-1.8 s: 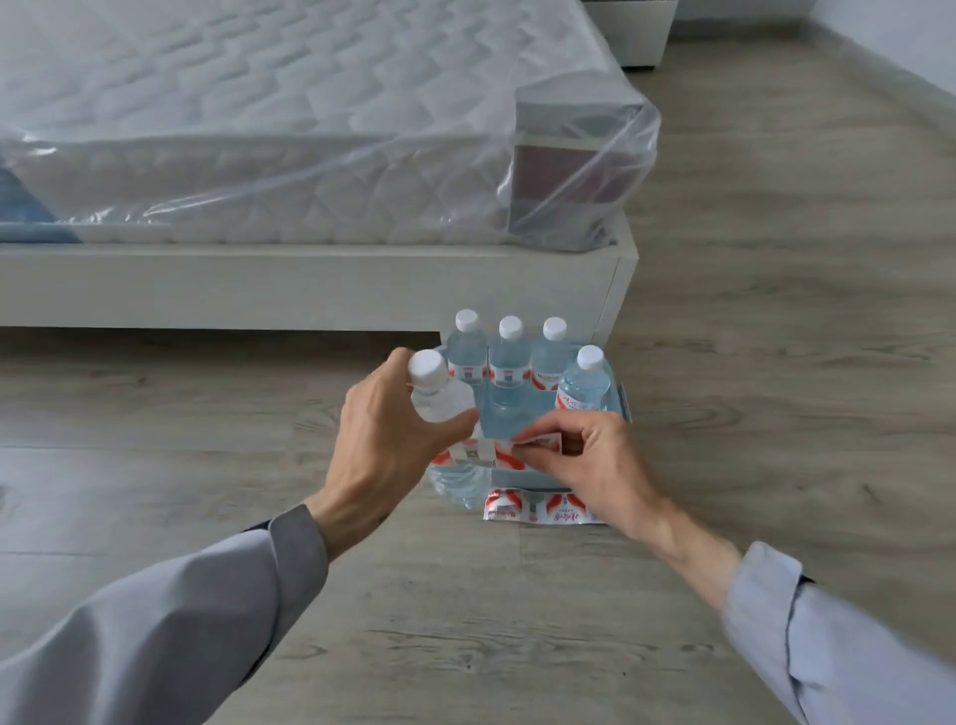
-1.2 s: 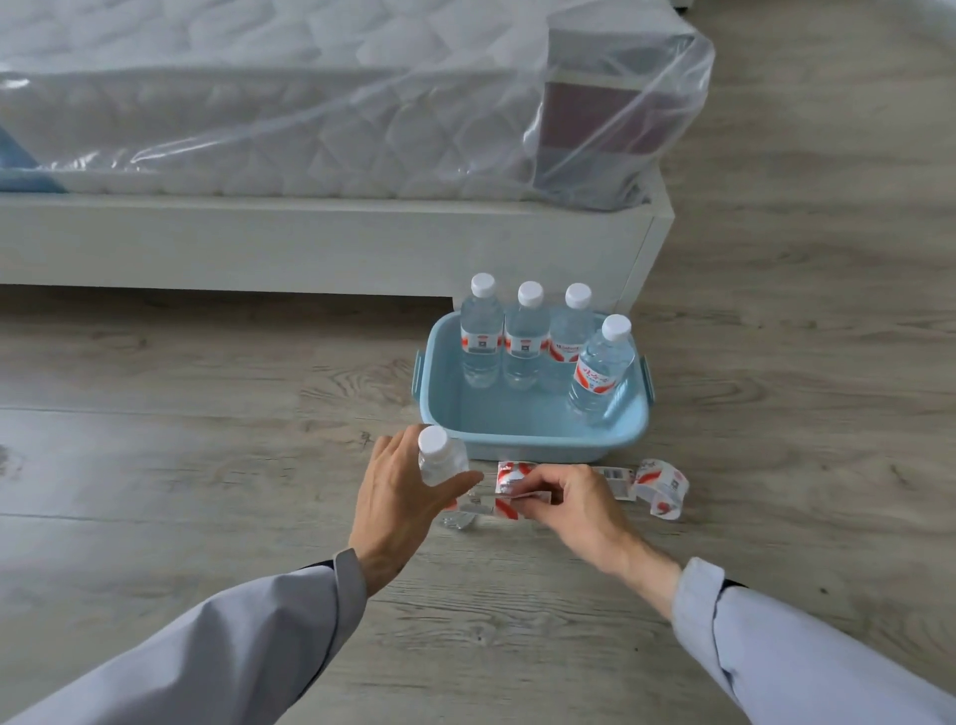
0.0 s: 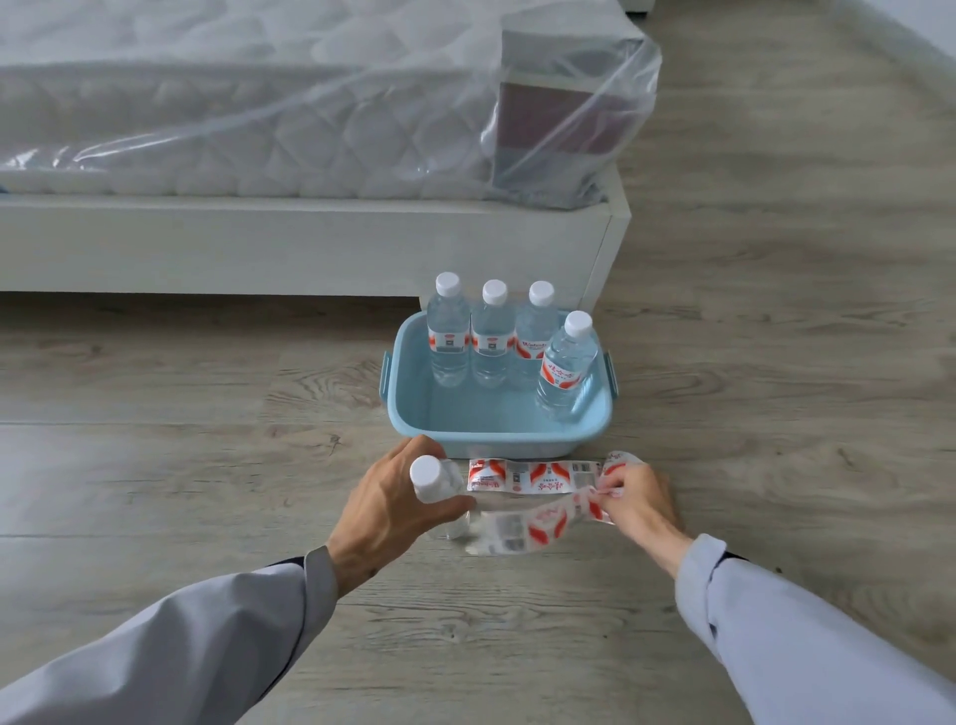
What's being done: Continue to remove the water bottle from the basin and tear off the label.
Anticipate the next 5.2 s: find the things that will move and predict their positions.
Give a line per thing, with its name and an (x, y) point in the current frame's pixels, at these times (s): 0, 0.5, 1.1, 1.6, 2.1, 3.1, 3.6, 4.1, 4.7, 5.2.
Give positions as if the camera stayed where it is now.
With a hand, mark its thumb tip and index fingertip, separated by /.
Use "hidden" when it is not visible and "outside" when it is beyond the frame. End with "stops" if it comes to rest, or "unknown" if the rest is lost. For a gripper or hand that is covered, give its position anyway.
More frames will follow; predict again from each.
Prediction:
clear water bottle with white cap: (441, 498) (398, 486) stops
clear water bottle with white cap: (565, 365) (565, 365) (564, 362) (558, 361) (511, 352) (501, 320) (478, 320) (419, 288) (391, 241) (470, 413)
red and white bottle label: (541, 525) (580, 480) (605, 539) stops
red and white bottle label: (560, 375) (560, 375) (558, 373) (552, 372) (504, 370) (489, 333) (479, 333) (462, 330) (556, 412) (583, 468)
left hand: (472, 505)/(440, 470) (426, 485)/(393, 456) (423, 454)/(404, 428) (485, 388)/(472, 362) (531, 292)/(501, 290) (471, 244)/(502, 229) (465, 236)/(484, 223) (411, 181)/(391, 205) (362, 114)/(326, 165) (485, 353)/(451, 339)
right hand: (587, 498)/(590, 497) (629, 468)/(633, 446) (548, 365)/(571, 323) (536, 366)/(565, 328) (485, 363)/(529, 294) (505, 353)/(529, 279) (546, 313)/(524, 288) (530, 362)/(544, 348) (626, 422)/(625, 404) (654, 472)/(648, 460)

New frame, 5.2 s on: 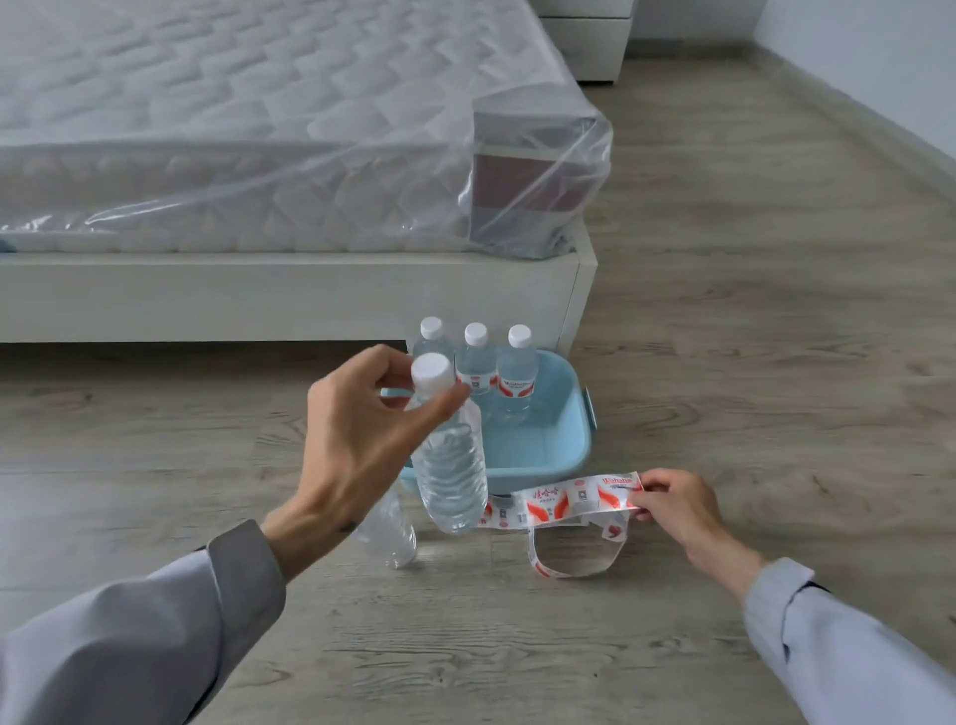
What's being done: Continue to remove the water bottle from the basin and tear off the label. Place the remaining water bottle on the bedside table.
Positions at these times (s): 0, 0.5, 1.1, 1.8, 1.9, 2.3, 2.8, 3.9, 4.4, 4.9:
clear water bottle with white cap: (385, 531) (385, 531) (385, 531) (368, 503) (375, 497) (351, 424) hidden hidden hidden outside
clear water bottle with white cap: (445, 445) (467, 510) (472, 530) (468, 523) (467, 521) (466, 462) hidden hidden outside outside
left hand: (461, 391)/(430, 379) (490, 492)/(459, 477) (487, 485)/(448, 478) (394, 549)/(383, 495) (399, 547)/(387, 495) (389, 507)/(372, 445) unknown
right hand: (633, 503)/(626, 491) (636, 487)/(638, 464) (477, 558)/(483, 501) (454, 562)/(470, 499) (453, 559)/(469, 497) (445, 501)/(474, 443) unknown

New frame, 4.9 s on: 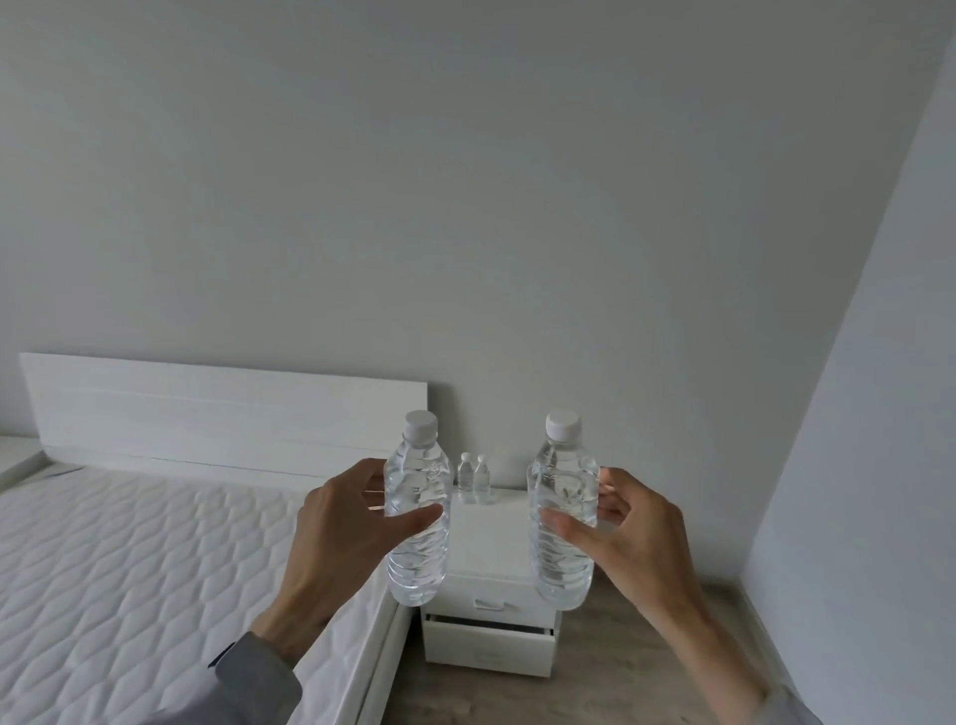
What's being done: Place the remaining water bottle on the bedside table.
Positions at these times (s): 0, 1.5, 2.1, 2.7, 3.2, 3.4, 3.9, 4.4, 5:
clear water bottle with white cap: (418, 510) (459, 470) (462, 484) stops
clear water bottle with white cap: (563, 511) (480, 476) stops
left hand: (436, 514)/(410, 485) (462, 479)/(460, 463) (462, 493)/(461, 476) (461, 488)/(459, 473) stops
right hand: (543, 521)/(571, 494) (476, 483)/(484, 472) stops

